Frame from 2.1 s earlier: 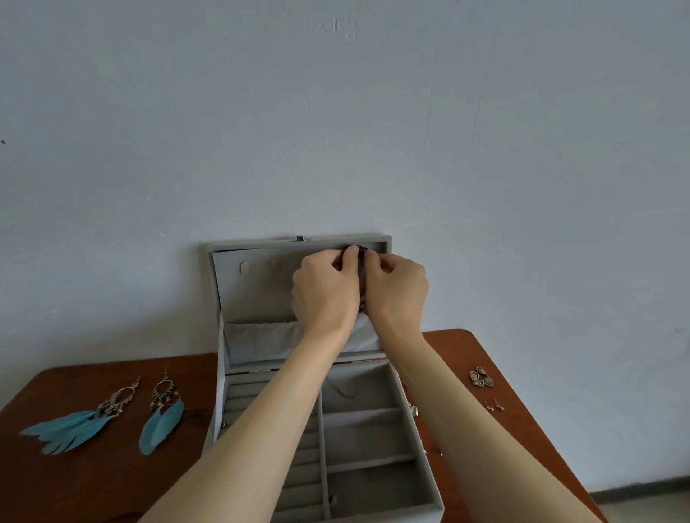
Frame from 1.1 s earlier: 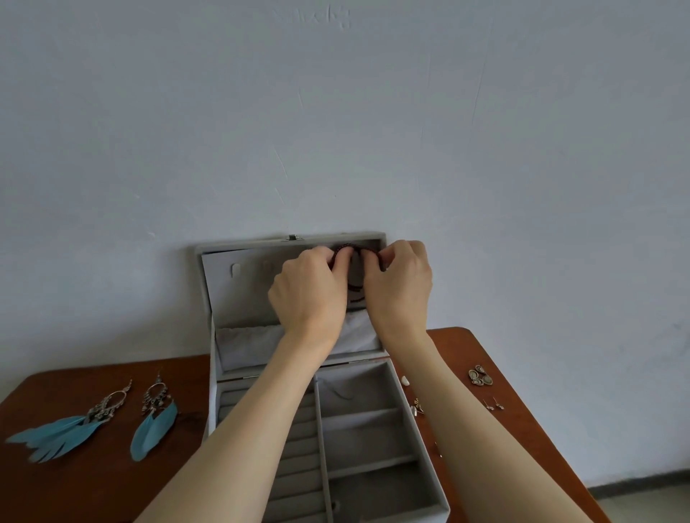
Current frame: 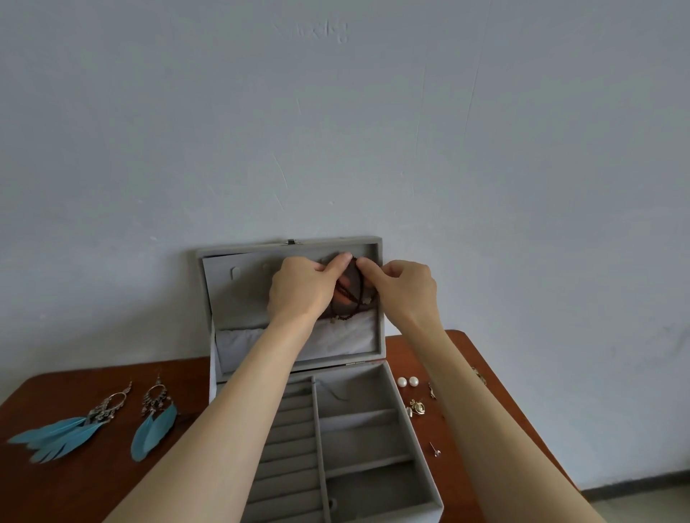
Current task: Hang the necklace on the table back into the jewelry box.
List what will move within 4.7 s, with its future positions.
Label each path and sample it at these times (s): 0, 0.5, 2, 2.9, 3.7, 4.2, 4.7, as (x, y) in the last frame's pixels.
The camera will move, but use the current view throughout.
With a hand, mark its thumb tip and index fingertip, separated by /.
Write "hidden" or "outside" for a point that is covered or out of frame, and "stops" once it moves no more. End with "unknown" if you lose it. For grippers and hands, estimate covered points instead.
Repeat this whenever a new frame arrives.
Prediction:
brown cord necklace with white pendant: hidden hidden outside (43, 491) outside (162, 475) (288, 317)
left hand: (348, 247)/(347, 282) (347, 242)/(340, 283) outside/(39, 521) outside (136, 398)/(194, 422) (146, 313)/(172, 361) (276, 280)/(284, 304)
right hand: (360, 253)/(376, 289) (373, 259)/(380, 280) outside/(118, 505) (114, 473)/(93, 480) outside (191, 520)/outside (299, 314)/(287, 357)

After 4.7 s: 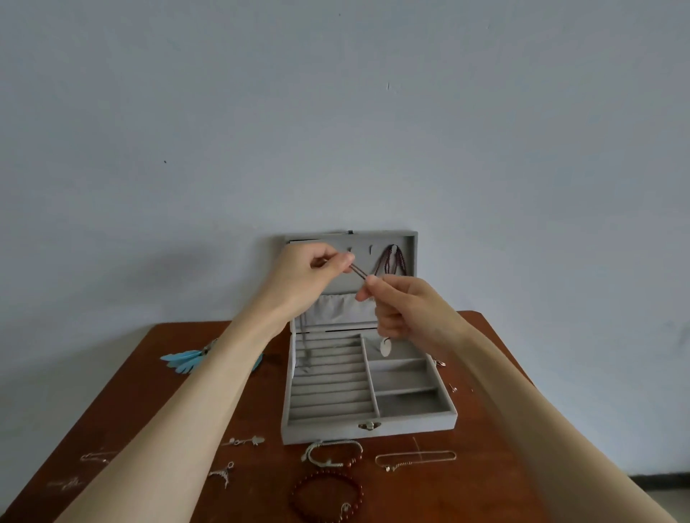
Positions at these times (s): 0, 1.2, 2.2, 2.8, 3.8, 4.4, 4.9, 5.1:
brown cord necklace with white pendant: (361, 275) (369, 257) (367, 288) stops
silver chain necklace: (229, 443) (229, 443) (229, 443) (241, 431) (280, 350) (357, 315) (357, 271) (357, 262)
left hand: (354, 252)/(358, 268) (351, 260)/(360, 275) (287, 361)/(303, 343) (210, 437)/(220, 430) (266, 338)/(281, 356) (354, 288)/(363, 304) (354, 261)/(359, 265) (348, 254)/(348, 257)
right hand: (366, 275)/(358, 302) (388, 268)/(377, 290) (334, 355)/(327, 354) (249, 436)/(251, 431) (308, 301)/(297, 298) (352, 324)/(332, 345) (362, 276)/(360, 286) (365, 262)/(363, 272)

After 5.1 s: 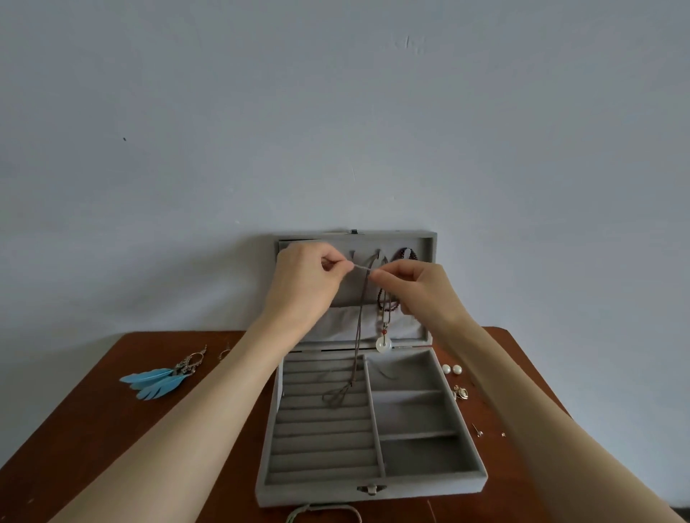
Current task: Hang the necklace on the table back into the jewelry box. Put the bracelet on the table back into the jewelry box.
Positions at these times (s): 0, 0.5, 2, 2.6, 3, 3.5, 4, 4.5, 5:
silver chain necklace: (362, 267) (359, 252) (353, 293) stops
pale cord bracelet with red beads: (325, 513) (325, 513) (325, 513) (325, 513) outside (336, 493) (396, 366) (402, 378) (398, 375)
left hand: (351, 259)/(351, 262) (346, 234)/(341, 249) (355, 381)/(359, 366) (333, 428)/(353, 403) outside/(323, 519) (337, 522)/(339, 518) (375, 365)/(377, 369) (374, 363)/(369, 355) outside
right hand: (372, 269)/(369, 281) (373, 248)/(369, 276) (404, 329)/(401, 327) (373, 408)/(363, 382) outside/(330, 498) (355, 486)/(350, 493) (421, 356)/(419, 357) (423, 361)/(416, 359) outside

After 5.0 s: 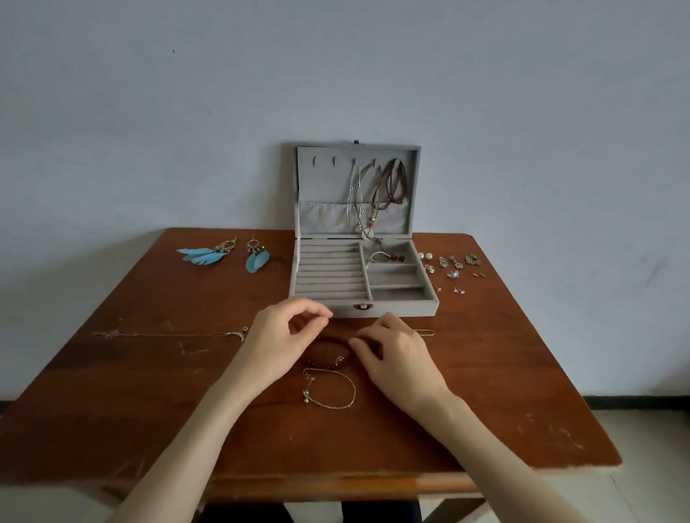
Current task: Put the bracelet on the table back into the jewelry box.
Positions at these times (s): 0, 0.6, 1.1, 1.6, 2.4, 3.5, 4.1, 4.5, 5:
red bead bracelet: (327, 354) (334, 349) (382, 264) (392, 277) stops
silver bracelet with charms: (329, 388) (329, 388) (329, 388) (329, 388) (332, 387) (401, 289) (397, 288) (396, 289) (401, 295)
left hand: (326, 319)/(336, 315) (329, 319)/(329, 316) (373, 255)/(370, 245) (382, 266)/(384, 263) (342, 364)/(340, 358) (389, 278)/(395, 275) (390, 279)/(387, 274) (386, 268)/(384, 268) (384, 290)/(384, 278)
right hand: (349, 337)/(351, 330) (352, 323)/(350, 327) (402, 250)/(401, 248) (409, 260)/(406, 262) (354, 336)/(351, 340) (414, 272)/(413, 273) (408, 278)/(406, 271) (413, 274)/(406, 272) (420, 297)/(426, 300)

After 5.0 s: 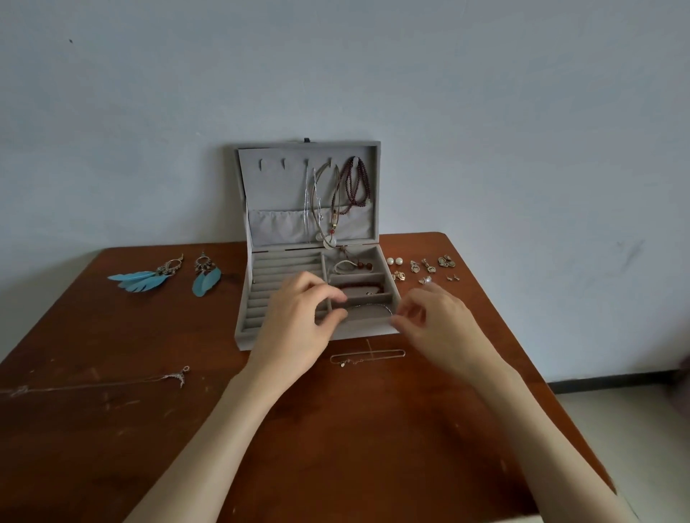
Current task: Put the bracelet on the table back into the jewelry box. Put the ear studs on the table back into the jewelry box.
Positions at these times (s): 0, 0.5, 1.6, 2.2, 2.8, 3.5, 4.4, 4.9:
thin silver chain bracelet: (367, 356) (373, 362) (367, 303) (363, 303) (361, 305) (368, 310) stops
white pearl ear stud: (399, 261) (399, 261) (399, 261) (399, 261) (399, 261) (399, 261) (405, 253) (406, 230)
left hand: (346, 309)/(346, 294) (365, 348)/(366, 331) (348, 286)/(352, 289) (363, 269)/(373, 264) (339, 289)/(343, 284) (341, 288)/(343, 289) (395, 252)/(384, 244) (389, 235)/(385, 234)
right hand: (387, 313)/(394, 315) (393, 348)/(389, 346) (390, 317)/(380, 325) (369, 295)/(357, 285) (378, 288)/(390, 304) (371, 280)/(407, 303) (405, 249)/(403, 252) (409, 228)/(404, 230)

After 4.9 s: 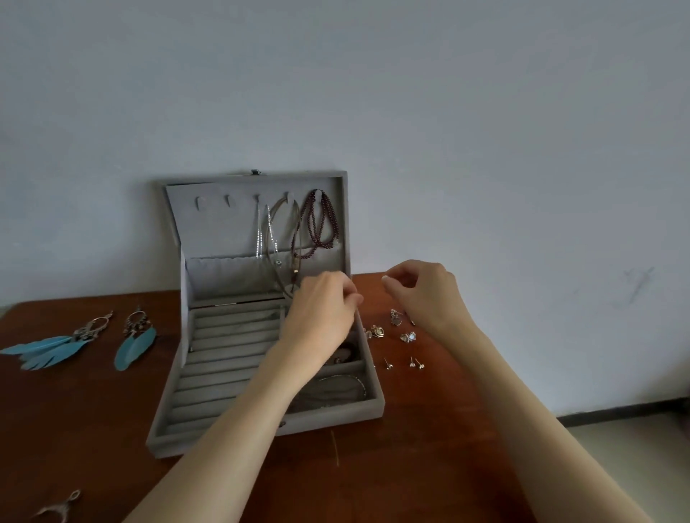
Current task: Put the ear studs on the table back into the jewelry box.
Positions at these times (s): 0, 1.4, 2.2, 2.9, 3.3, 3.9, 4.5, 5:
white pearl ear stud: (384, 277) (206, 323) (207, 319) (209, 323) (210, 325) (210, 325) (210, 325) hidden
gold rose ear stud: (369, 333) (369, 333) (369, 333) (369, 333) (369, 333) (352, 319) (334, 304) hidden
gold rose ear stud: (378, 332) (378, 332) (378, 332) (378, 332) (378, 332) (376, 324) (372, 315) (260, 304)
left hand: (362, 286)/(358, 282) (194, 343)/(200, 329) (186, 338)/(201, 331) (220, 311)/(230, 289) (362, 322)/(369, 312) (373, 326)/(367, 312) (335, 302)/(336, 293) (223, 315)/(232, 303)
right hand: (386, 275)/(382, 277) (223, 318)/(215, 311) (219, 316)/(217, 312) (274, 285)/(264, 287) (418, 315)/(407, 312) (381, 322)/(380, 316) (370, 314)/(369, 298) (256, 306)/(261, 304)

